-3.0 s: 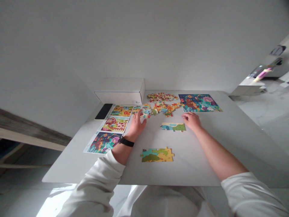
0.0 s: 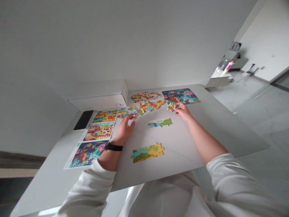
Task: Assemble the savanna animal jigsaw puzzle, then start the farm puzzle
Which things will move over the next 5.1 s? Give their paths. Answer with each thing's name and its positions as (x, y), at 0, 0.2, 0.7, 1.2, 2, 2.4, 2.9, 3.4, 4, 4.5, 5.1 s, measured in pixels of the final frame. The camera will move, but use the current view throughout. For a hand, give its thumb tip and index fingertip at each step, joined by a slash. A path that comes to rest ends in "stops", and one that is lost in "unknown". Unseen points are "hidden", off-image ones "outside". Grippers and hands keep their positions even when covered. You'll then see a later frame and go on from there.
puzzle piece with red tree trunk: (171, 107) (171, 107) (172, 107) (171, 128) (170, 130) stops
left hand: (134, 122)/(134, 116) (134, 122)/(134, 116) (136, 124)/(137, 117) (158, 127)/(162, 122) (166, 137)/(168, 129) (165, 137)/(168, 129) (142, 117)/(143, 113) (136, 123)/(138, 118) (138, 125)/(141, 121) stops
right hand: (172, 109)/(175, 107) (171, 110)/(174, 107) (173, 107)/(174, 104) (170, 126)/(171, 123) (172, 129)/(169, 128) (172, 128)/(169, 127) (173, 117)/(171, 116) (162, 109)/(160, 110) (162, 111)/(161, 111) (160, 110)/(158, 108) (161, 111)/(159, 111)

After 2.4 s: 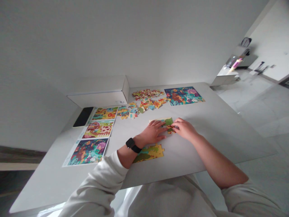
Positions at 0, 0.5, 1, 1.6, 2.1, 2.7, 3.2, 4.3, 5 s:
corner puzzle piece with green treetop: (141, 110) (141, 110) (141, 110) (141, 110) (141, 110) (141, 110) (141, 110) (141, 110) (153, 108)
left hand: (166, 138)/(169, 130) (142, 117)/(144, 112) (136, 122)/(138, 117) (138, 124)/(141, 120) (138, 124)/(141, 120) (137, 123)/(141, 120) (137, 124)/(141, 120) (136, 124)/(136, 115) (139, 122)/(139, 116)
right hand: (174, 128)/(170, 127) (175, 117)/(172, 116) (163, 108)/(161, 109) (164, 110)/(162, 110) (161, 109)/(159, 107) (163, 110)/(161, 110) (162, 110)/(160, 110) (143, 112)/(142, 109) (154, 109)/(158, 106)

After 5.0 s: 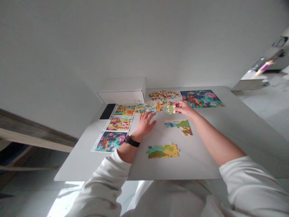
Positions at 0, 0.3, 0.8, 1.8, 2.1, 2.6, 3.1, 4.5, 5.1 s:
corner puzzle piece with green treetop: (170, 108) (173, 117) (167, 120) (168, 121) (167, 122) (147, 118) (150, 124) stops
left hand: (155, 121)/(156, 115) (163, 115)/(163, 111) (166, 119)/(162, 121) (166, 127)/(169, 119) (165, 127)/(169, 119) (147, 121)/(148, 116) (149, 127)/(151, 124) (148, 119)/(149, 120) (147, 119)/(149, 118)
right hand: (171, 109)/(174, 107) (174, 114)/(177, 113) (173, 115)/(172, 116) (169, 121)/(170, 120) (169, 121)/(170, 121) (179, 115)/(178, 111) (177, 117)/(176, 114) (177, 119)/(174, 119) (175, 108)/(173, 107)

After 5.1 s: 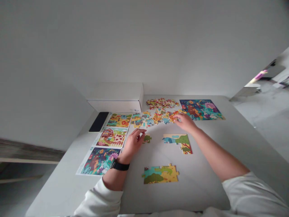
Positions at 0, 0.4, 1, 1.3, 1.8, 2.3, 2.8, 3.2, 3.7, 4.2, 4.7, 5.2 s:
corner puzzle piece with green treetop: (147, 139) (147, 139) (147, 139) (147, 139) (147, 139) (147, 139) (147, 139) (147, 140) (148, 143) (148, 146) (147, 149) (146, 155)
cream puzzle piece with foliage and cloud: hidden hidden (164, 113) (171, 128) (166, 139) (159, 142) (157, 137) (153, 142) (154, 142) (153, 143) stops
left hand: (144, 134)/(146, 132) (144, 134)/(147, 133) (145, 134)/(148, 132) (148, 136)/(151, 133) (151, 137)/(151, 131) (157, 141)/(153, 133) (139, 130)/(139, 127) (147, 139)/(151, 138) (147, 139)/(152, 136) (149, 140)/(150, 136) (145, 136)/(146, 132) (147, 134)/(147, 128)
right hand: (174, 120)/(172, 119) (161, 112)/(158, 108) (166, 113)/(164, 111) (170, 127)/(171, 121) (165, 138)/(167, 131) (161, 142)/(160, 132) (160, 134)/(156, 130) (158, 139)/(155, 137) (157, 141)/(155, 139) (157, 139)/(153, 135) (171, 125)/(169, 123) (168, 130)/(166, 127)

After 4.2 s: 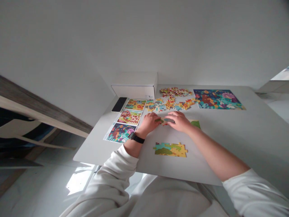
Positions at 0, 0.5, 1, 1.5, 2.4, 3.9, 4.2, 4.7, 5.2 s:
cream puzzle piece with red and blue patches: hidden hidden hidden hidden (156, 104) (171, 115) (171, 121) stops
left hand: (160, 122)/(161, 119) (157, 118)/(158, 115) (158, 116)/(159, 112) (157, 116)/(158, 113) (155, 108)/(155, 100) (168, 111)/(168, 107) (161, 115)/(160, 114) (163, 120)/(161, 117) (165, 120)/(161, 117)
right hand: (168, 122)/(165, 118) (183, 110)/(180, 108) (178, 115)/(177, 113) (178, 115)/(175, 114) (179, 114)/(177, 112) (172, 119)/(169, 115) (172, 124)/(168, 119) stops

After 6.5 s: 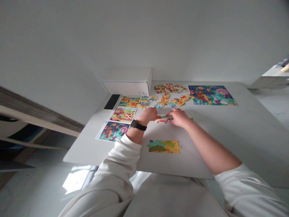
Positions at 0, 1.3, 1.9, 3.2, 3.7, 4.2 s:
left hand: (160, 118)/(156, 114) (164, 117)/(160, 114) (140, 100)/(139, 98) (159, 124)/(160, 119) (141, 107)/(142, 102) (144, 107)/(147, 102)
right hand: (168, 121)/(166, 117) (188, 122)/(185, 116) (192, 114)/(189, 111) stops

